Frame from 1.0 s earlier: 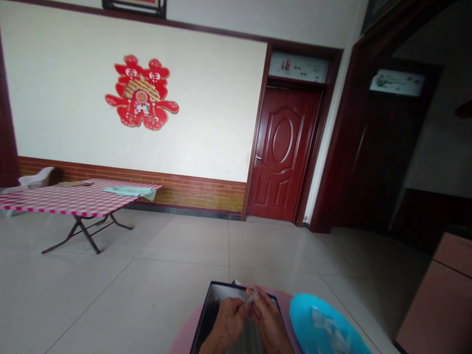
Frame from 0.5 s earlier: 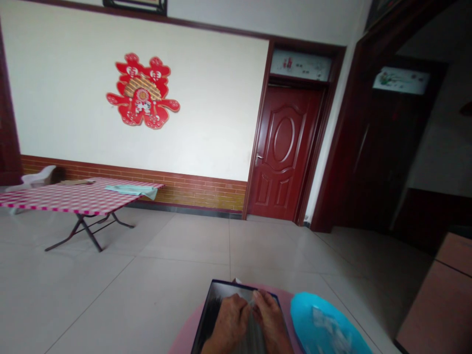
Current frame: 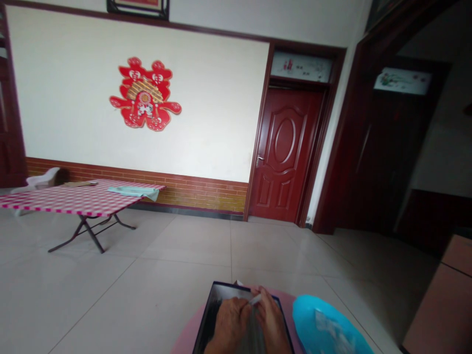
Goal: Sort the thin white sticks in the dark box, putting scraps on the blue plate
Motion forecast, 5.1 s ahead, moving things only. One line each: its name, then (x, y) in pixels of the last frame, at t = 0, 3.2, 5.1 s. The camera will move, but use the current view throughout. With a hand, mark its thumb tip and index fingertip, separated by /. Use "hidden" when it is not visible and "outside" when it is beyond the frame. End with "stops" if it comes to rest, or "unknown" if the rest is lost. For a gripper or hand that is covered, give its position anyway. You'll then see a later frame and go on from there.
translucent white stick (pen barrel): (254, 300) (249, 326) hidden
left hand: (246, 306)/(250, 312) (238, 332)/(247, 326) (232, 335)/(229, 325)

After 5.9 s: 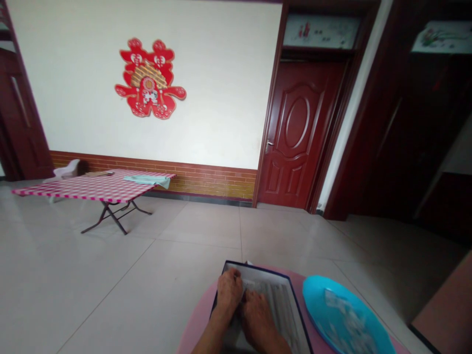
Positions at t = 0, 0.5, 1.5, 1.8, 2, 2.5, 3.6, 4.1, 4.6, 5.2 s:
thin black stick (pen refill): (240, 303) (243, 302) hidden hidden hidden (267, 279) hidden hidden hidden hidden
translucent white stick (pen barrel): hidden hidden hidden hidden hidden (253, 287) (255, 278) (258, 279) (258, 282) (262, 278)
left hand: (236, 279)/(239, 275) (237, 280)/(243, 275) (240, 266)/(240, 259) (240, 265)/(240, 253) (238, 264)/(239, 254) (253, 271)/(257, 275) (257, 277)/(262, 268) (257, 279)/(263, 273) (258, 282)/(264, 275) (259, 281)/(267, 273)
right hand: (246, 309)/(235, 305) (262, 295)/(258, 294) (233, 307)/(222, 298) unknown

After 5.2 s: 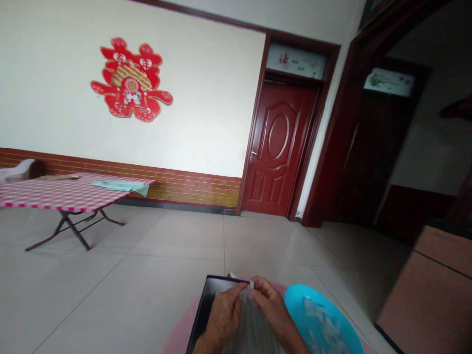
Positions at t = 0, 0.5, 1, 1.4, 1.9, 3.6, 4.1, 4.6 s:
translucent white stick (pen barrel): (244, 292) (243, 296) (242, 297) stops
small translucent white sleeve: (251, 285) (251, 290) (249, 293) (249, 294) (248, 295) hidden hidden hidden
left hand: (241, 296)/(250, 285) (245, 297)/(247, 301) (246, 298)/(246, 301) (243, 299)/(245, 302) (244, 302)/(245, 304) (245, 301)/(249, 296) (244, 302)/(250, 297) (244, 300)/(249, 301)
right hand: (252, 291)/(249, 281) (254, 289)/(253, 282) (253, 290)/(251, 285) (253, 291)/(253, 286) (253, 291)/(252, 287) outside outside unknown

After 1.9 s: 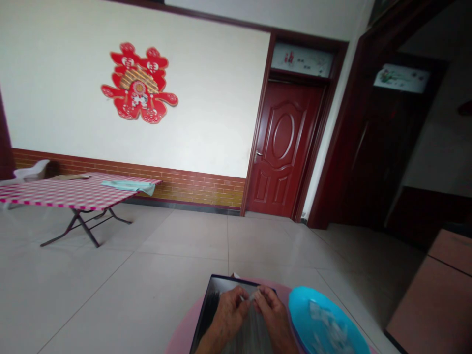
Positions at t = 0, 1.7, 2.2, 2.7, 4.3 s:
right hand: (257, 292)/(256, 288) outside outside unknown

